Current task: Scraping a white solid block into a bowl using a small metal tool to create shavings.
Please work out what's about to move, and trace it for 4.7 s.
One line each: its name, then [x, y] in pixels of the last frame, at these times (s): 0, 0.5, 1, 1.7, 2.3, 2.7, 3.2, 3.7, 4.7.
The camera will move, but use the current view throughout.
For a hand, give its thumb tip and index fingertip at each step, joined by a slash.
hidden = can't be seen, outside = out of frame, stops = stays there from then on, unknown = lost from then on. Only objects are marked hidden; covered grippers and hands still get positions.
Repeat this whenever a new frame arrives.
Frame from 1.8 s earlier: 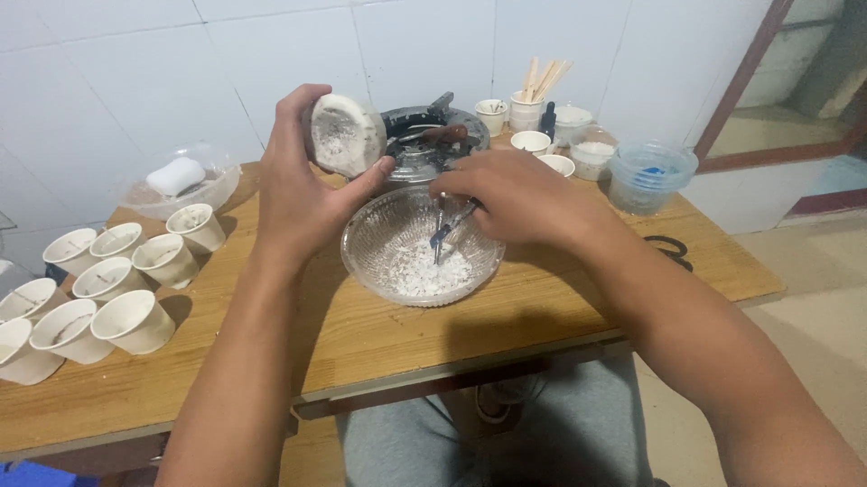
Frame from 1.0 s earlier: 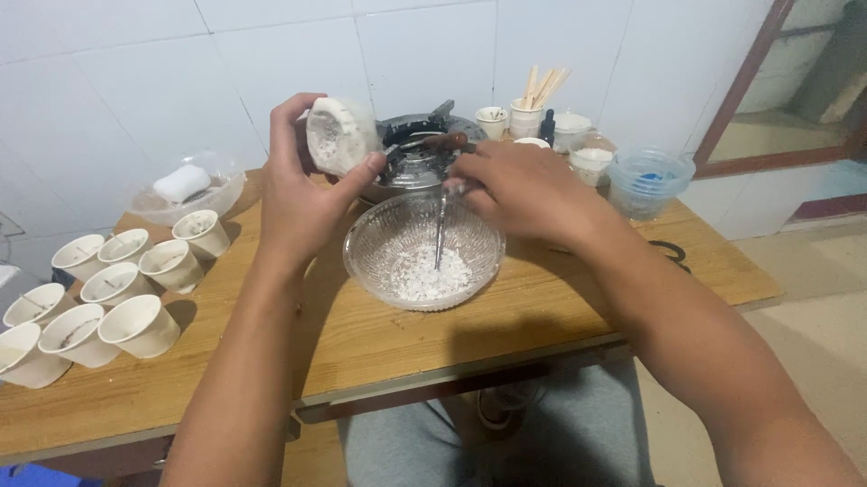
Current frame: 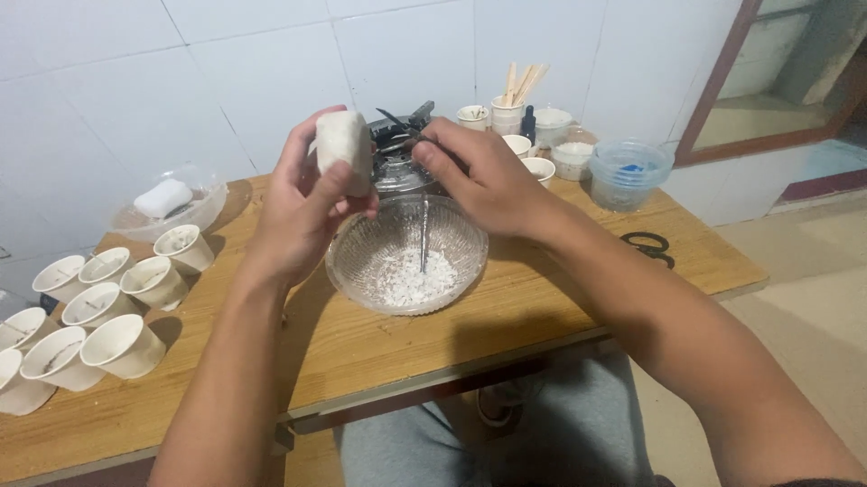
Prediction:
round white solid block: [344, 149] [358, 166] [354, 163] [359, 166] stops
small metal scraping tool: [404, 138] [388, 162] [382, 179] [384, 182] [387, 173] [388, 192] [388, 187] [386, 180] [385, 170]
left hand: [345, 163]/[339, 114] [399, 213]/[354, 124] [395, 206]/[339, 120] [395, 205]/[344, 123] [398, 208]/[349, 132] [393, 209]/[350, 124] [396, 204]/[353, 125] [400, 200]/[350, 125] [404, 199]/[348, 125]
right hand: [420, 146]/[418, 167] [414, 151]/[407, 179] [402, 181]/[385, 140] [402, 186]/[381, 141] [404, 180]/[382, 148] [403, 195]/[379, 139] [402, 192]/[380, 143] [402, 185]/[379, 145] [405, 178]/[382, 149]

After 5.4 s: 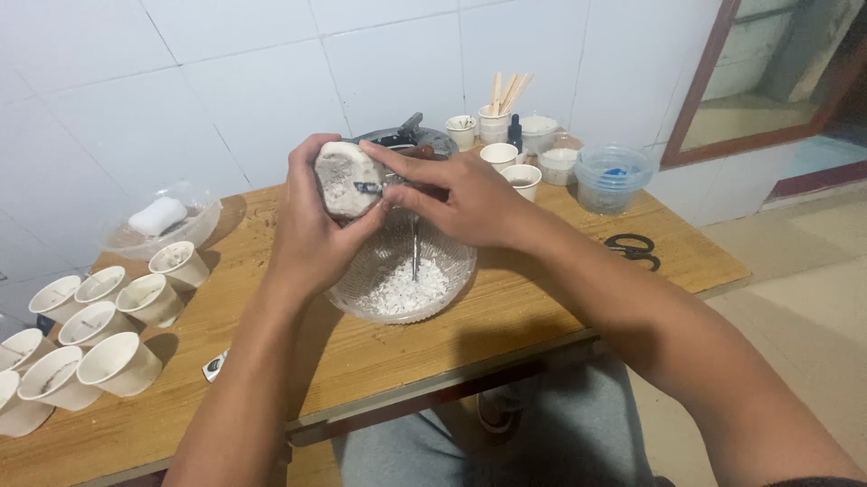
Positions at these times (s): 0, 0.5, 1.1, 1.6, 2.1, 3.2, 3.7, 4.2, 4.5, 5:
round white solid block: [348, 180] [352, 181] [351, 182] [357, 180] [353, 181] [360, 185] [360, 188] [364, 189] [363, 187] [358, 185]
small metal scraping tool: [371, 188] [376, 189] [384, 181] [387, 176] [393, 178] [396, 166] [385, 192] [387, 194] [385, 199] [384, 187]
left hand: [391, 207]/[334, 139] [391, 213]/[340, 142] [392, 211]/[341, 145] [395, 207]/[348, 143] [393, 205]/[348, 130] [400, 217]/[362, 152] [395, 214]/[355, 153] [397, 216]/[361, 155] [395, 214]/[356, 151] [395, 210]/[354, 151]
right hand: [389, 193]/[367, 156] [392, 194]/[370, 157] [395, 187]/[369, 163] [398, 188]/[377, 146] [407, 185]/[389, 149] [410, 177]/[402, 186] [402, 199]/[376, 160] [405, 199]/[375, 155] [404, 206]/[373, 147] [405, 196]/[379, 153]

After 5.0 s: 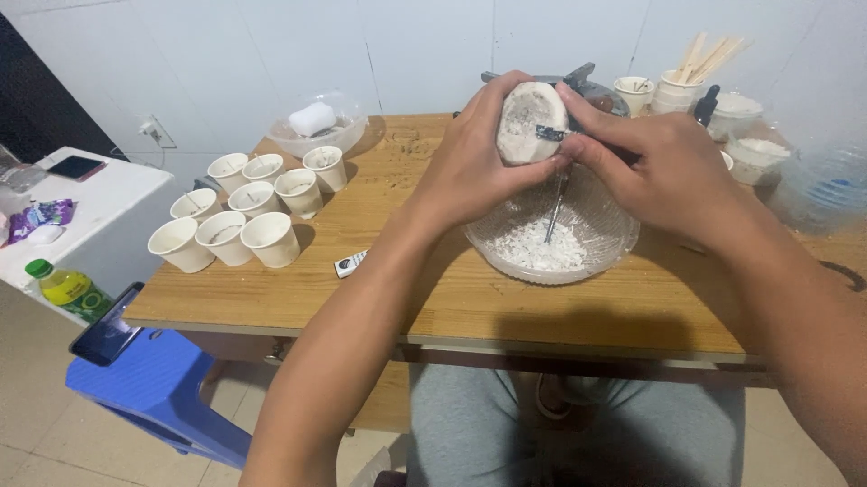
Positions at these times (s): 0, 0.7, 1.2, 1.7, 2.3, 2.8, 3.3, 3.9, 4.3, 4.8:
left hand: [568, 159]/[537, 86] [569, 160]/[539, 86] [562, 160]/[537, 87] [565, 155]/[535, 83] [567, 160]/[536, 83] [560, 169]/[537, 88] [576, 173]/[544, 92] [550, 175]/[530, 88] stops

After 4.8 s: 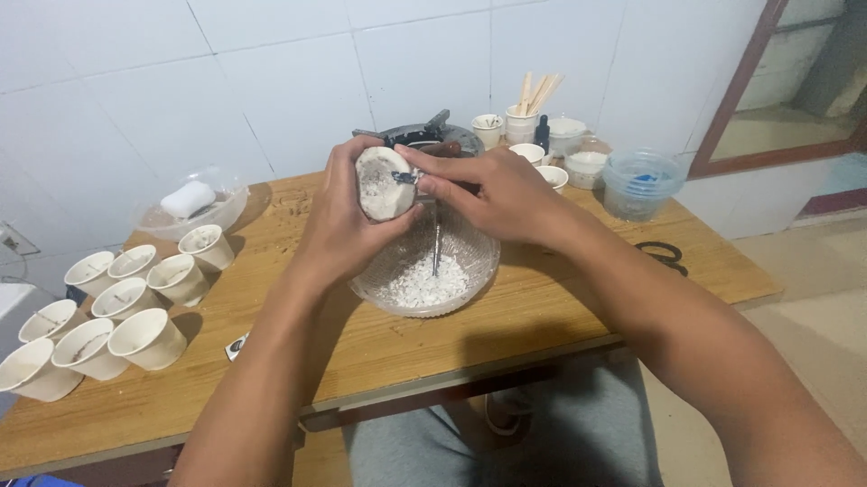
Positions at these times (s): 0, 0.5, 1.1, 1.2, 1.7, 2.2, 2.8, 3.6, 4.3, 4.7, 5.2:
small metal scraping tool: [408, 177] [403, 197] [408, 183] [408, 181] [411, 166] [408, 194] [409, 185] stops
right hand: [422, 185]/[399, 160] [417, 203]/[399, 145] [421, 191]/[402, 154] [422, 187]/[402, 156] [428, 180]/[403, 157] [414, 199]/[392, 139] [421, 193]/[395, 154] [415, 190]/[396, 137] [426, 190]/[403, 166] [426, 191]/[401, 158] [421, 192]/[395, 161]

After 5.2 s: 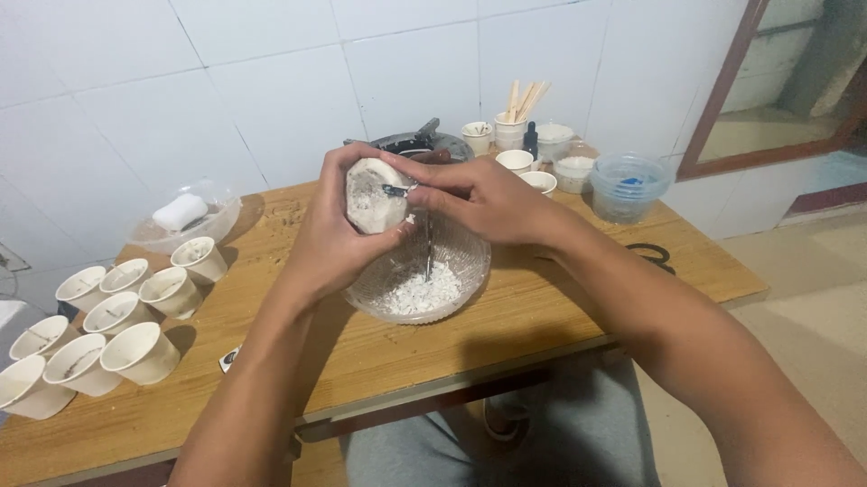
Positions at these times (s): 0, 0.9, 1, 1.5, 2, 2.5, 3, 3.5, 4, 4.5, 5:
round white solid block: [377, 195] [375, 188] [373, 185] [350, 171] [347, 172] [382, 195] [379, 194] [382, 196] [381, 198] [386, 192] [401, 194]
small metal scraping tool: [397, 191] [396, 195] [399, 189] [448, 214] [416, 159] [418, 179] [400, 205] [399, 206] [399, 198] [405, 200] [417, 197]
left hand: [415, 233]/[378, 153] [409, 223]/[367, 149] [409, 223]/[365, 145] [389, 202]/[333, 119] [388, 201]/[328, 129] [413, 231]/[378, 156] [408, 226]/[368, 158] [407, 227]/[366, 162] [410, 231]/[365, 164] [415, 221]/[376, 156] [428, 216]/[394, 157]
right hand: [409, 200]/[384, 170] [403, 202]/[386, 160] [409, 193]/[387, 154] [443, 227]/[441, 208] [448, 172]/[452, 183] [426, 169]/[407, 161] [414, 212]/[387, 172] [410, 209]/[391, 167] [413, 204]/[398, 175] [413, 209]/[391, 170] [437, 200]/[415, 164]

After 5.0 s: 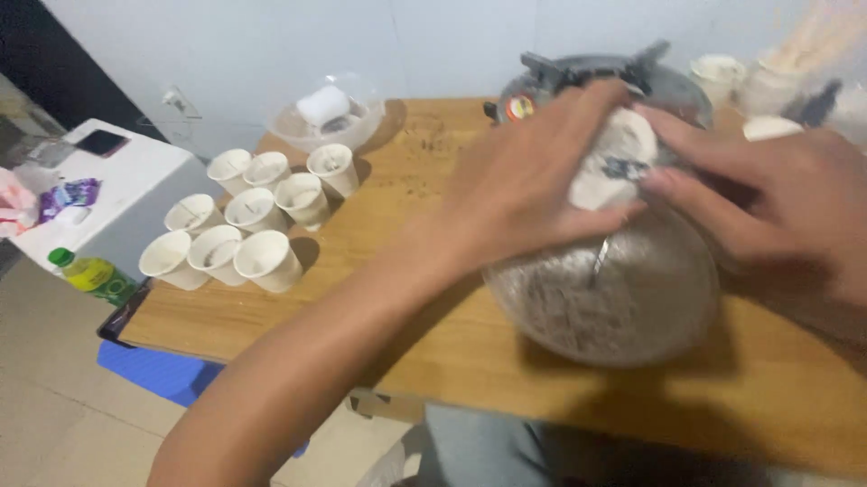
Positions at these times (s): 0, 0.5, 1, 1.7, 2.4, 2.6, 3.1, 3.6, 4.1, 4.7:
round white solid block: [612, 160] [601, 111] [588, 145] [592, 151] [576, 119] [584, 127] [586, 120] [590, 123] [604, 131] [600, 136]
small metal scraping tool: [627, 169] [606, 121] [611, 155] [613, 167] [636, 142] [631, 153] [636, 144] [640, 138] hidden hidden
left hand: [640, 202]/[625, 104] [624, 168]/[604, 61] [629, 197]/[613, 86] [617, 201]/[602, 95] [621, 183]/[577, 69] [629, 200]/[585, 80] [621, 186]/[597, 67] [617, 181]/[602, 76] [623, 197]/[612, 81] [621, 206]/[613, 87]
right hand: [661, 183]/[641, 119] [631, 139]/[629, 70] [629, 178]/[623, 105] [636, 175]/[616, 130] [665, 155]/[643, 152] [651, 165]/[632, 156] [657, 154]/[641, 154] [658, 149]/[645, 154] [658, 153]/[646, 150] [645, 167]/[632, 157]

